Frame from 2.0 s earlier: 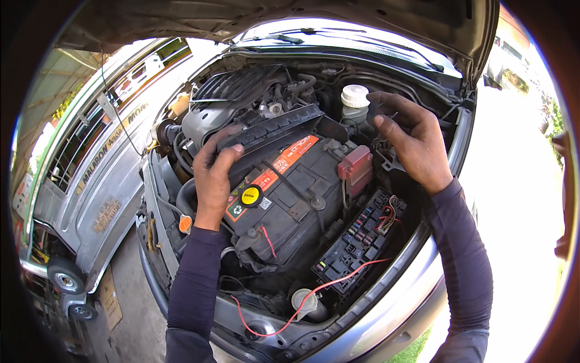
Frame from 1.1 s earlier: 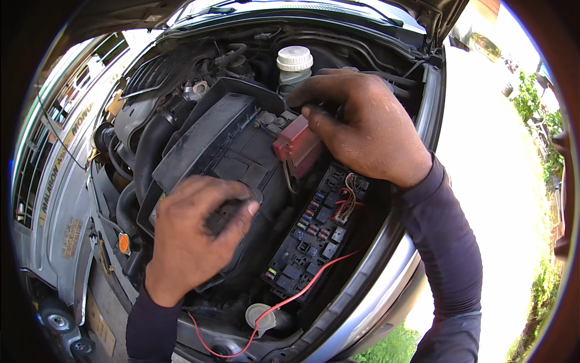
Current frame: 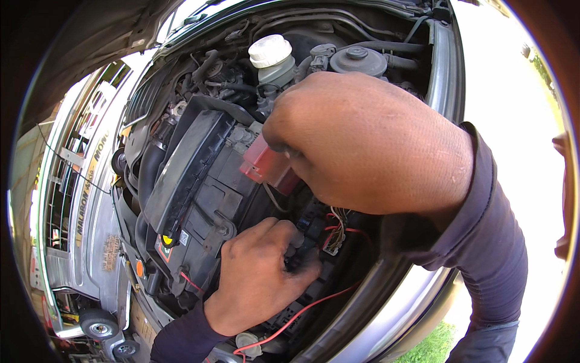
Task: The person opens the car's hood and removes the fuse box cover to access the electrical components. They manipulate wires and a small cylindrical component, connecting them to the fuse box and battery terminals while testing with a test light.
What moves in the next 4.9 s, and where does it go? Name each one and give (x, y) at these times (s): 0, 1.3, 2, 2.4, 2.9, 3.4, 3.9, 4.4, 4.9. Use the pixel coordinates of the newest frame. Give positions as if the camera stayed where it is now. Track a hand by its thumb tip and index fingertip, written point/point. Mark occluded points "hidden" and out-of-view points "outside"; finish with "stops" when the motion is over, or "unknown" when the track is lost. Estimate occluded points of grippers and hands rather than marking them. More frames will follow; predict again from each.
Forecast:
black plastic fuse box cover: (188, 170) (188, 170) (188, 170) (187, 167) (162, 181) (176, 208) (187, 220) (196, 223) (199, 221)
left hand: (305, 255)/(292, 247) (311, 259)/(310, 245) (295, 258)/(284, 250) (184, 213)/(160, 182) (116, 231)/(135, 212) (125, 239)/(136, 230) (129, 245)/(138, 236) (128, 245)/(137, 240) (125, 249)/(132, 244)
right hand: (298, 141)/(280, 146) (313, 149)/(299, 142) (326, 150)/(304, 142) (325, 156)/(306, 144) (329, 151)/(307, 142) (327, 143)/(308, 133) (325, 144)/(304, 131) (325, 145)/(307, 137) (317, 150)/(299, 136)

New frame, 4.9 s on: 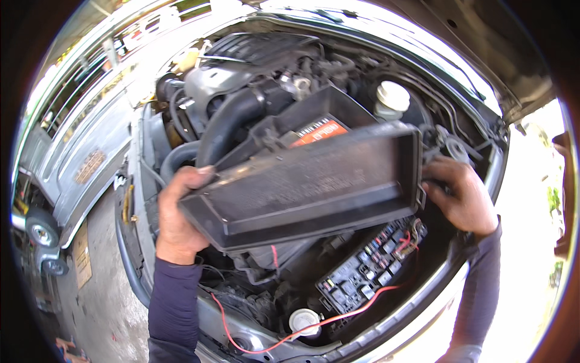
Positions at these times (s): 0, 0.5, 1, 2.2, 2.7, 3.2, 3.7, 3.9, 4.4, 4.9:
black plastic fuse box cover: (306, 189) (277, 151) (245, 148) (290, 168) (288, 174) (288, 175) (279, 163) (278, 163) (251, 157) (216, 144)
left hand: (186, 171)/(198, 170) (156, 170)/(170, 165) (138, 178)/(160, 167) (179, 172)/(190, 182) (177, 176)/(186, 183) (174, 178)/(186, 181) (159, 172)/(173, 169) (154, 174)/(166, 173) (142, 176)/(155, 171) (117, 190)/(144, 170)
right hand: (429, 188)/(422, 174) (426, 203)/(409, 196) (413, 224)/(396, 221) (416, 229)/(397, 230) (418, 221)/(407, 221) (418, 224)/(404, 223) (419, 223)/(401, 223) (419, 221)/(411, 220) (411, 226)/(395, 221) (422, 234)/(417, 224)

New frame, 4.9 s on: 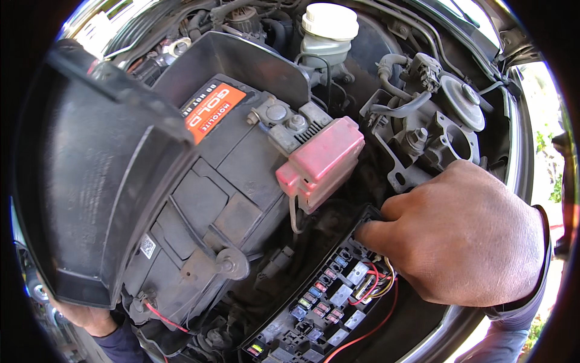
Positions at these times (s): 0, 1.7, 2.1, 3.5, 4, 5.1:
black plastic fuse box cover: (98, 177) (71, 169) (103, 149) (76, 177) (111, 144) (181, 104)
left hand: (43, 272)/(49, 243) (40, 262)/(55, 225) (42, 246)/(54, 224) (40, 225)/(59, 199) (66, 220)/(71, 184) (141, 356)/(137, 348)
right hand: (404, 264)/(394, 243) (411, 250)/(410, 234) (409, 220)/(389, 213) (414, 165)/(398, 151) (369, 204)/(356, 182) (401, 76)/(378, 42)

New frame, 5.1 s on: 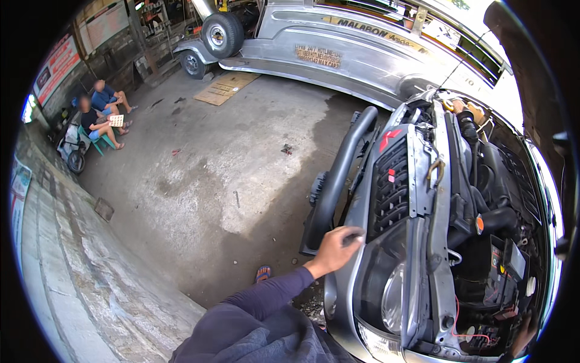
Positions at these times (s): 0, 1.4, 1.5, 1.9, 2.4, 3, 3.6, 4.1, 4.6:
test light with green wire and red clip: (287, 150) (287, 150) (287, 150) (292, 151) (271, 135) (264, 87) (240, 92) (227, 126) (204, 145)
thin loose wire: hidden hidden hidden (181, 155) (209, 145) (247, 133) hidden hidden hidden
left hand: (354, 238)/(354, 230) (190, 172)/(183, 171) (189, 170)/(182, 168) (182, 154)/(174, 153) (212, 148)/(211, 149) (241, 135)/(241, 136) (245, 96)/(248, 100) (241, 143)/(255, 143) (213, 165)/(220, 173)
right hand: (529, 311)/(531, 305) (280, 153)/(282, 155) (281, 155)/(283, 156) (294, 159)/(300, 153) (269, 143)/(278, 144) (256, 96)/(270, 97) (227, 128)/(233, 129) (205, 171)/(213, 171) (211, 163)/(224, 166)

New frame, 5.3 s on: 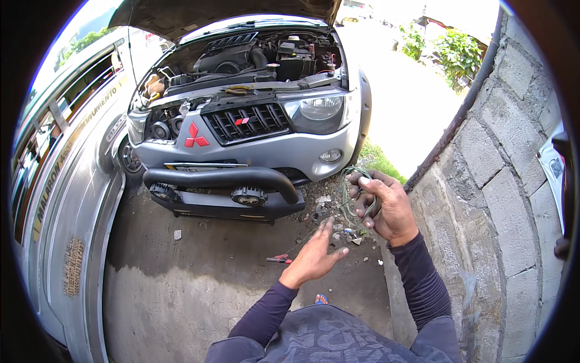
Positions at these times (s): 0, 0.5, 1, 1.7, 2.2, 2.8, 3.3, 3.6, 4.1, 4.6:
test light with green wire and red clip: (353, 200) (329, 207) (356, 206) (325, 211) (325, 227) (318, 244) (302, 250) (296, 259) (303, 261) (310, 258)
left hand: (342, 247)/(324, 214) (322, 218)/(316, 199) (339, 189)/(340, 198) (301, 196)/(309, 199) (300, 223)/(308, 213) (307, 234)/(308, 225) (286, 237)/(306, 231) (298, 239)/(306, 243) (309, 241)/(309, 250) (300, 242)/(299, 250)
right hand: (367, 177)/(355, 177) (330, 192)/(315, 188) (373, 203)/(362, 202) (345, 216)/(339, 213) (332, 206)/(328, 210) (328, 217)/(328, 223) (316, 233)/(320, 231) (312, 242)/(306, 220) (320, 249)/(328, 242) (355, 256)/(353, 247)

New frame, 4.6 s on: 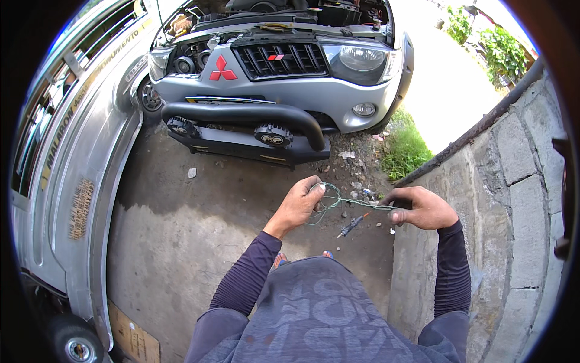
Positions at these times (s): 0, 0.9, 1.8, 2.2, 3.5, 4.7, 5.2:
test light with green wire and red clip: (343, 203) (319, 216) (312, 209) (311, 212) (317, 210) (312, 230) (309, 239)
left hand: (326, 188)/(323, 197) (316, 200)/(313, 208) (294, 193)/(299, 198) (301, 190)/(297, 199) (312, 203)/(310, 205) (310, 226)/(310, 217) (305, 242)/(307, 233)
right hand: (385, 214)/(382, 204) (363, 218)/(365, 187) (332, 206)/(323, 206) (317, 220)/(322, 208) (325, 212)/(336, 216) (321, 227)/(334, 229) (310, 271)/(308, 234)

